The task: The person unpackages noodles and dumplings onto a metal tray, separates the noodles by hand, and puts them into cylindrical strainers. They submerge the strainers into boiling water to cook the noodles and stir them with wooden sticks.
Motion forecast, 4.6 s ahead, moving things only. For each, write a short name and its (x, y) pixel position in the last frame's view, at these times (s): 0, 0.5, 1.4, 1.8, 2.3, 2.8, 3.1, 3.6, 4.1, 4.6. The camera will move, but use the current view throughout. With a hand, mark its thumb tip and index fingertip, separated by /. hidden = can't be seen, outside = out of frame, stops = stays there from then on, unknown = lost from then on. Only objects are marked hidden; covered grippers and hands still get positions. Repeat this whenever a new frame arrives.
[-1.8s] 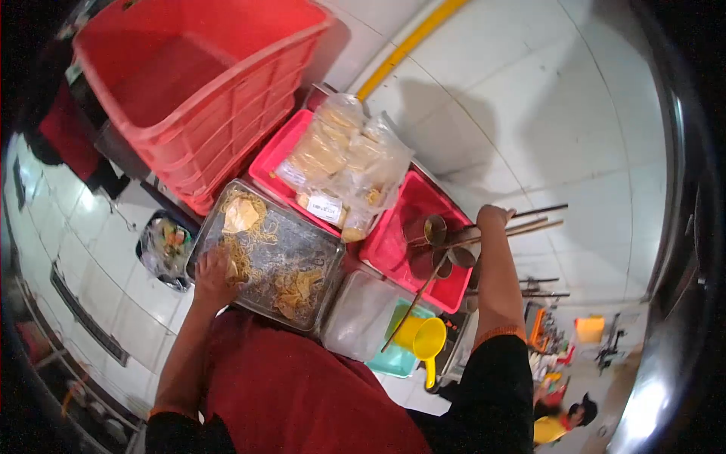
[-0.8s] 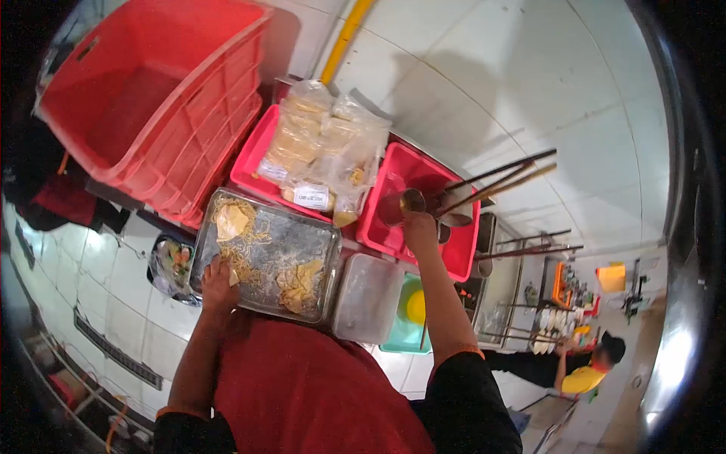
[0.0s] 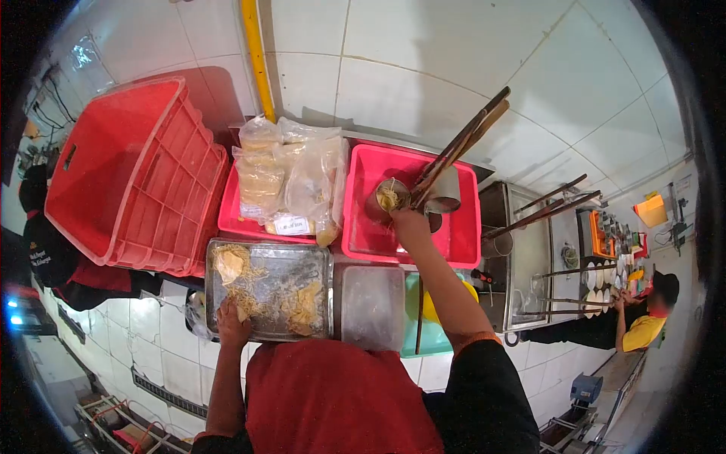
metal strainer with light wooden handle: (388, 200) (384, 212) (394, 225) (377, 230) (371, 232) (377, 234) (374, 232) stops
portion of raw noodles with dumplings: (242, 304) (242, 304) (242, 304) (242, 304) (242, 304) (244, 307) (245, 308) (247, 311) (247, 314) (270, 300)
left hand: (244, 318)/(233, 295) (244, 318)/(235, 296) (242, 317)/(231, 297) (251, 313)/(233, 295) (343, 262)/(346, 237) (363, 222)/(365, 211) (362, 232)/(367, 215) (236, 292)/(224, 276) (233, 302)/(228, 296) (244, 281)/(245, 276)
right hand: (397, 217)/(396, 217) (398, 228)/(403, 221) (418, 212)/(426, 202) (391, 228)/(397, 220) (386, 238)/(395, 243) (401, 234)/(405, 225) (397, 236)/(400, 233) (346, 264)/(346, 261) (243, 322)/(242, 297) (270, 314)/(273, 287)

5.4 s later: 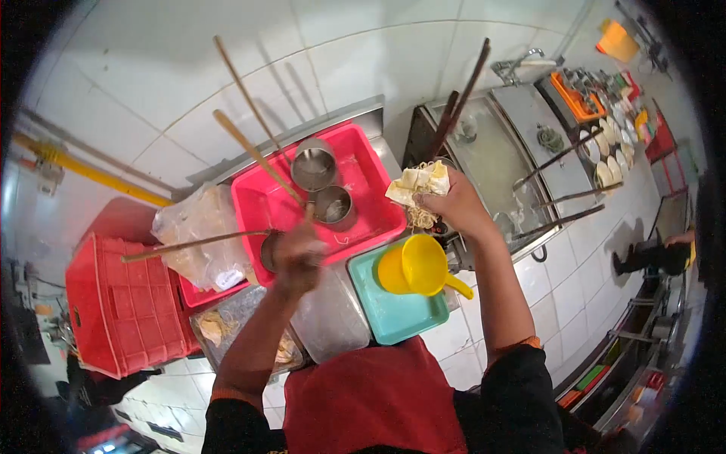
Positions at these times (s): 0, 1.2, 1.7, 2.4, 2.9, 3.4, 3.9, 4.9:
metal strainer with light wooden handle: (273, 250) (273, 250) (273, 250) (273, 250) (273, 250) (273, 250) (273, 250) (273, 269)
metal strainer with brown wooden handle: (334, 208) (334, 208) (334, 208) (334, 208) (334, 208) (334, 208) (334, 208) (301, 254)
metal strainer with dark wooden handle: (304, 266) (362, 214) (362, 214) (362, 214) (362, 214) (362, 214) (362, 215) (354, 231)
portion of raw noodles with dumplings: (417, 188) (357, 208) (359, 215) (359, 215) (359, 215) (359, 215) (361, 217) hidden
portion of raw noodles with dumplings: (212, 329) (212, 329) (210, 327) (225, 321) (230, 330) (298, 205) (317, 224) (292, 262)
left hand: (312, 245)/(312, 250) (325, 216)/(309, 197) (208, 331)/(190, 327) (213, 327)/(201, 322) (201, 335)/(204, 327) (204, 299)/(196, 288) (249, 181)/(240, 156) (193, 278)/(216, 287)
right hand: (418, 198)/(417, 177) (364, 213)/(362, 193) (363, 253)/(372, 248) (230, 342)/(227, 311) (225, 341)/(223, 325) (289, 226)/(293, 209) (384, 210)/(386, 207) (316, 244)/(320, 227)

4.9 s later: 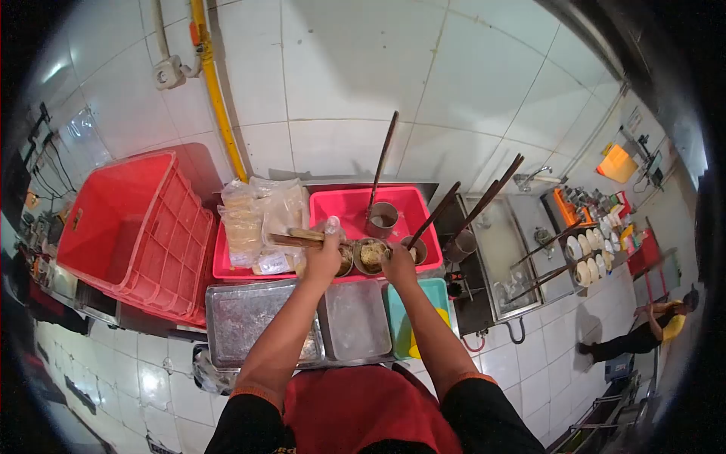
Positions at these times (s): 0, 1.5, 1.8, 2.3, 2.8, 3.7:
metal strainer with light wooden handle: (341, 261) (359, 263) (365, 262) (348, 262) (445, 261) (512, 246)
metal strainer with brown wooden handle: (371, 255) (396, 259) (414, 258) (384, 261) (484, 256) (539, 247)
metal strainer with dark wooden handle: (414, 251) (436, 251) (454, 253) (423, 250) (540, 253) (557, 224)
portion of raw noodles with dumplings: hidden (425, 254) (440, 255) (414, 250) (507, 241) (543, 222)
portion of raw noodles with dumplings: (371, 254) (418, 259) (440, 260) (399, 267) (509, 264) (553, 248)
thin stirring stick: hidden (462, 295) (474, 298) (544, 337) (585, 354) (610, 317)
left hand: (333, 215)/(339, 233) (423, 218)/(409, 195) (452, 225)/(420, 202) (388, 184)/(387, 196) (554, 148)/(540, 161) (560, 176)/(555, 181)
right hand: (384, 253)/(389, 242) (466, 297)/(466, 291) (479, 298)/(479, 295) (557, 346)/(556, 344) (599, 361)/(596, 362) (628, 320)/(626, 322)

